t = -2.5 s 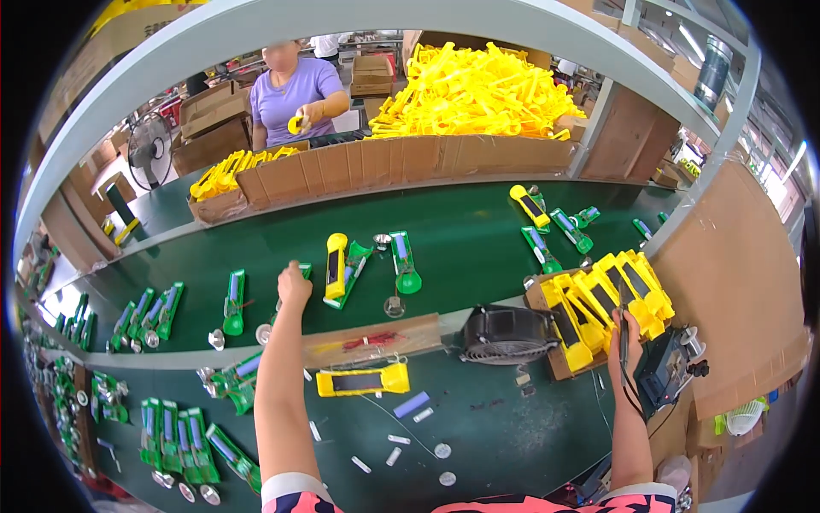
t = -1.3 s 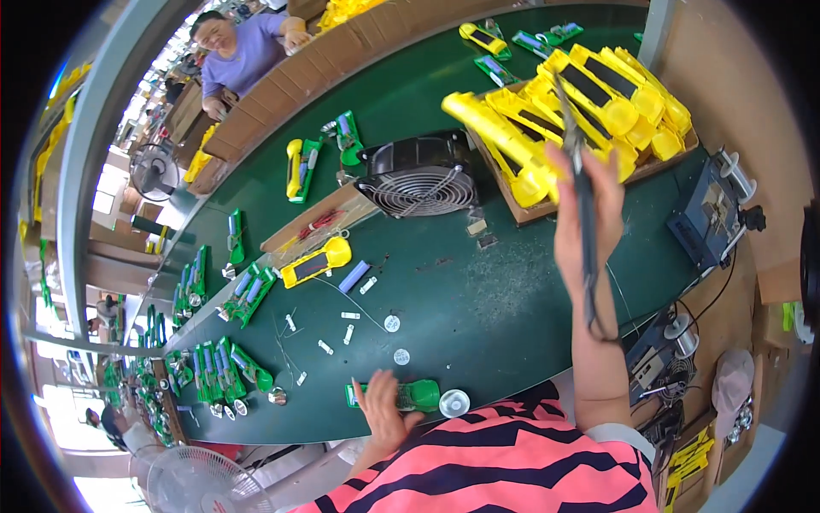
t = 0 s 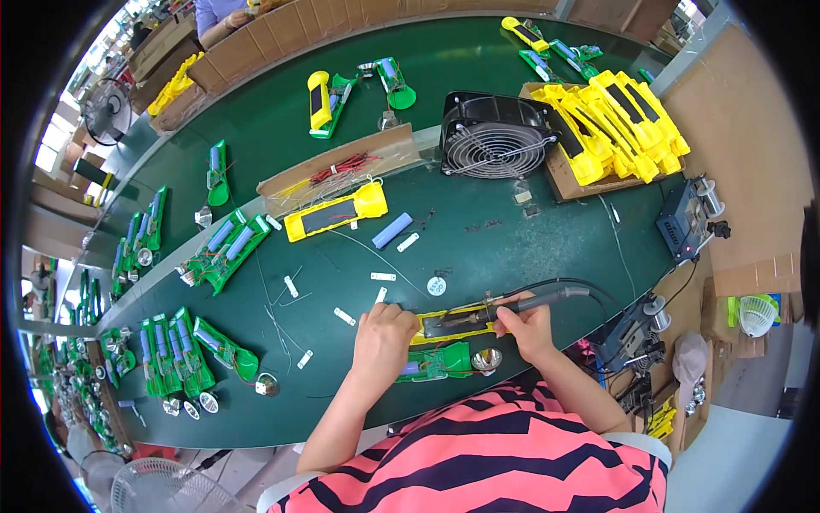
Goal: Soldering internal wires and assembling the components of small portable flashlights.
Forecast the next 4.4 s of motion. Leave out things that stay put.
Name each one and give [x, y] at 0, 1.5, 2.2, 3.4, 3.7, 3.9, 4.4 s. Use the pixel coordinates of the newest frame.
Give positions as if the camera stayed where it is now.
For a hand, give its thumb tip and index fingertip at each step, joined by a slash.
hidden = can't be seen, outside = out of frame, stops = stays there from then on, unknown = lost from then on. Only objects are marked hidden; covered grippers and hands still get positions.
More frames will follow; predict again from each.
soldering iron: [502, 308] [497, 309] [518, 306] [525, 306] [515, 304] [514, 305] [530, 324]
yellow flashlight half with solar panel: [451, 323] [449, 323] [455, 324] [425, 321] stops
left hand: [410, 329]/[410, 328] [401, 334]/[410, 326] [405, 328]/[407, 327] [430, 326]/[431, 323] stops
right hand: [496, 313]/[495, 306] [491, 313]/[488, 306] [508, 317]/[513, 292] [512, 316]/[513, 301] [502, 312]/[500, 301] [498, 314]/[496, 303] [510, 333]/[510, 317]

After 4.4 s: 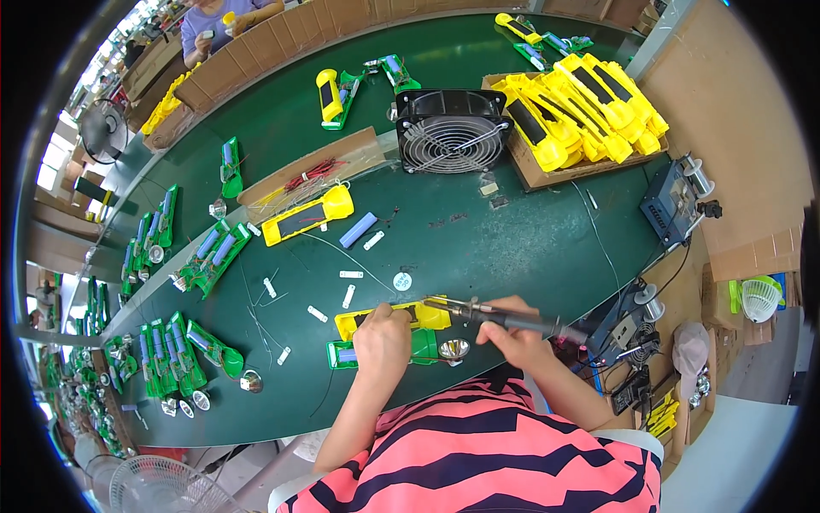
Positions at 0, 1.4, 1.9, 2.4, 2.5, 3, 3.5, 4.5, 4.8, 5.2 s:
soldering iron: [500, 317] [497, 341] [493, 342] [498, 341] [502, 339] [500, 344] [498, 339] [495, 338] [506, 334] [516, 332]
green flashlight half with battery: [388, 350] [404, 328] [404, 328] [403, 328] [403, 328] [397, 332] [398, 330] [399, 330] stops
yellow flashlight half with solar panel: [393, 318] [403, 294] stops
left hand: [402, 323]/[403, 321] [407, 339]/[404, 338] [407, 340]/[403, 339] [406, 338]/[402, 336] [405, 337]/[401, 335] [389, 363]/[374, 375] [400, 348]/[406, 340] [405, 351]/[412, 341] [406, 349]/[411, 338] [393, 339]/[391, 330]
right hand: [480, 326]/[479, 310] [482, 344]/[486, 328] [476, 343]/[481, 327] [481, 343]/[485, 329] [486, 340]/[493, 327] [485, 347]/[488, 333] [488, 339]/[489, 330] [480, 338]/[482, 330] [490, 335]/[491, 324] [503, 330]/[505, 316]

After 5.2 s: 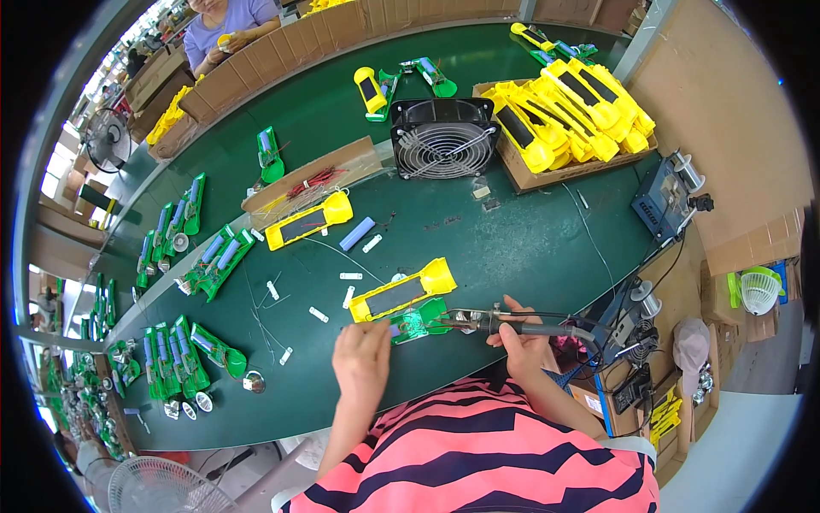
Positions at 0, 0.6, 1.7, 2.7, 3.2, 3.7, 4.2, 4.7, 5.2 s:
soldering iron: [511, 328] [490, 331] [571, 306] [634, 123] [643, 126] [511, 284] [494, 327] [482, 334] [467, 314]
green flashlight half with battery: [402, 326] [399, 325] [401, 328] [260, 148] stops
yellow flashlight half with solar panel: [401, 294] [401, 294] [383, 304] [245, 147] stops
green flashlight half with battery: [193, 203] [193, 203] [193, 203] [199, 175] [201, 167] [329, 343] [395, 359] [392, 368] [392, 368]
yellow flashlight half with solar panel: hidden hidden hidden hidden hidden [451, 298] [433, 306] [420, 330] [417, 333]
left hand: [391, 337]/[390, 328] [398, 348]/[406, 338] [349, 330]/[349, 316] [225, 158]/[218, 180] [207, 182]/[191, 159] [300, 333]/[285, 329] [426, 360]/[431, 347] [378, 329]/[381, 327] [377, 342]/[381, 340]
right hand: [499, 327]/[500, 313] [477, 333]/[480, 321] [559, 302]/[566, 283] [614, 128]/[609, 107] [632, 116]/[634, 104] [492, 282]/[496, 268] [479, 332]/[485, 311] [466, 342]/[467, 324] [450, 321]/[449, 315]

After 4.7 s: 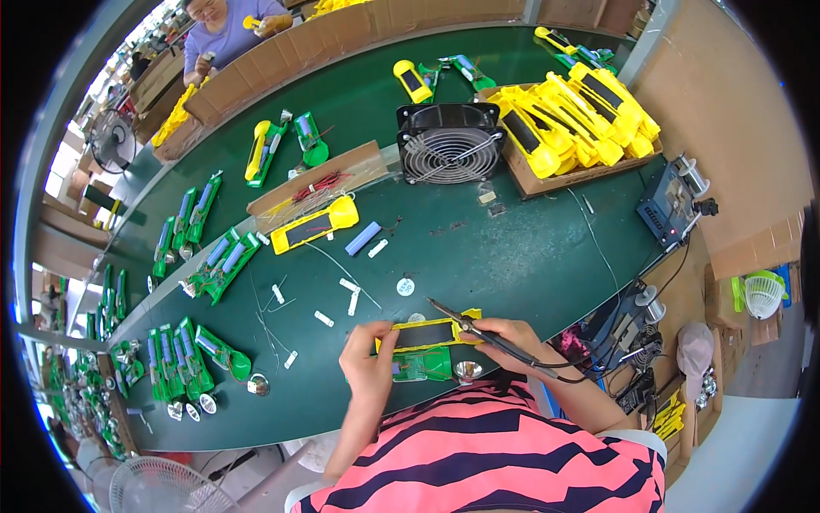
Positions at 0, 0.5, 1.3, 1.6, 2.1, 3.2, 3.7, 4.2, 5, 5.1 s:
soldering iron: [488, 337] [473, 318] [472, 326] [495, 340] [496, 332] [494, 311] [485, 314] [502, 329] [460, 354] [461, 350]
yellow flashlight half with solar panel: [427, 333] [423, 336] [422, 337] [424, 337] [425, 337] [408, 339] [408, 339] [411, 338] stops
left hand: [385, 332]/[388, 330] [383, 345]/[388, 343] [384, 348]/[386, 347] [381, 346]/[383, 347] [381, 343]/[383, 339] [412, 348]/[416, 344] [413, 346]/[416, 344] [417, 343]/[419, 341] [417, 352]/[413, 347] [405, 363]/[392, 360]
right hand: [472, 346]/[473, 327] [456, 325]/[455, 319] [459, 333]/[457, 324] [476, 348]/[481, 327] [478, 352]/[468, 322] [481, 325]/[480, 311] [471, 330]/[466, 316] [484, 340]/[484, 323] [443, 382]/[447, 332] [445, 379]/[450, 327]

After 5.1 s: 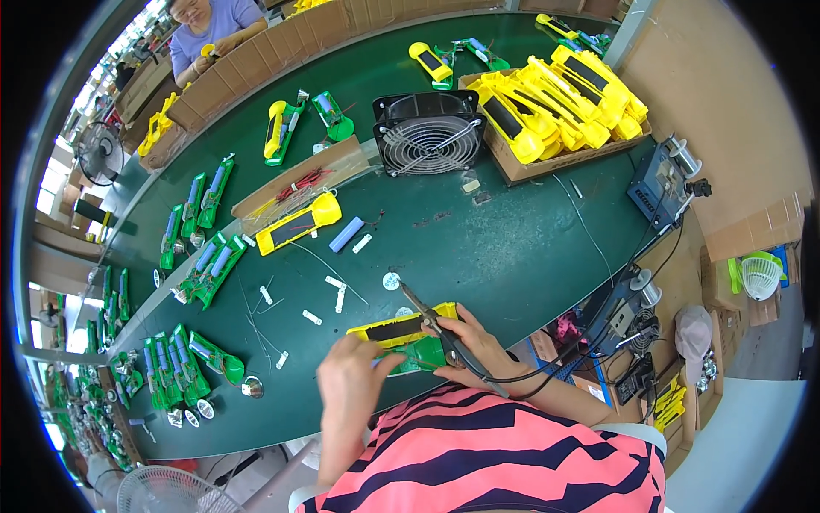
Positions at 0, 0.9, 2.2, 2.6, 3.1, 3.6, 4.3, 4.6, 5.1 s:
soldering iron: [452, 342] [493, 344] [497, 343] [494, 341] [497, 341] [496, 341] [491, 340] [488, 342] [504, 330]
green flashlight half with battery: [401, 360] [398, 335] [397, 336] [394, 337] [394, 337] [395, 336] [401, 333] stops
yellow flashlight half with solar panel: [401, 327] [401, 302] stops
left hand: [397, 358]/[384, 355] [402, 347]/[400, 345] [405, 347]/[393, 344] [366, 363]/[370, 347] [346, 399]/[300, 373] [408, 353]/[408, 347] [403, 343]/[402, 344] stops
right hand: [438, 372]/[440, 320] [478, 353]/[479, 339] [482, 346]/[486, 332] [478, 346]/[480, 330] [480, 344]/[483, 334] [481, 344]/[484, 331] [477, 343]/[481, 334] [472, 343]/[476, 335] [486, 333]/[490, 320]

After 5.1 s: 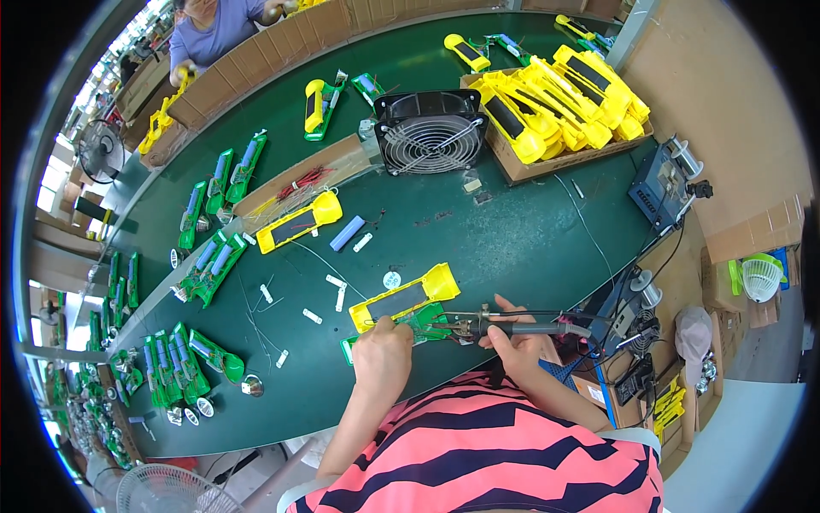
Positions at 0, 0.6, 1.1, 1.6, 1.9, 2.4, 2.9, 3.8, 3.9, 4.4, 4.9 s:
soldering iron: [505, 328] [565, 301] [579, 261] [586, 263] [585, 264] [604, 233] [610, 149] [484, 338] [484, 342] [467, 307] [463, 310]
green flashlight half with battery: [402, 330] [400, 336] [419, 334] [254, 130] [268, 121] stops
yellow flashlight half with solar panel: [404, 300] [399, 305] [405, 318] [245, 121] [256, 116] stops
green flashlight half with battery: [219, 180] [219, 180] [219, 180] [216, 186] [215, 189] [213, 193] [339, 346] [407, 364] stops
left hand: [405, 339]/[403, 341] [350, 327]/[349, 308] [395, 367]/[371, 351] [251, 154]/[225, 148] [241, 141]/[236, 146] [215, 175]/[201, 152] [298, 341]/[284, 336] [385, 339]/[380, 329] [374, 340]/[371, 335] [384, 335]/[387, 335] [384, 336]/[387, 336]
right hand: [487, 330]/[491, 318] [541, 296]/[546, 281] [564, 256]/[571, 244] [570, 254]/[578, 242] [573, 255]/[582, 243] [586, 221]/[596, 206] [600, 141]/[603, 120] [477, 340]/[465, 320] [471, 341]/[464, 325] [453, 313]/[451, 307] [447, 318]/[446, 310]

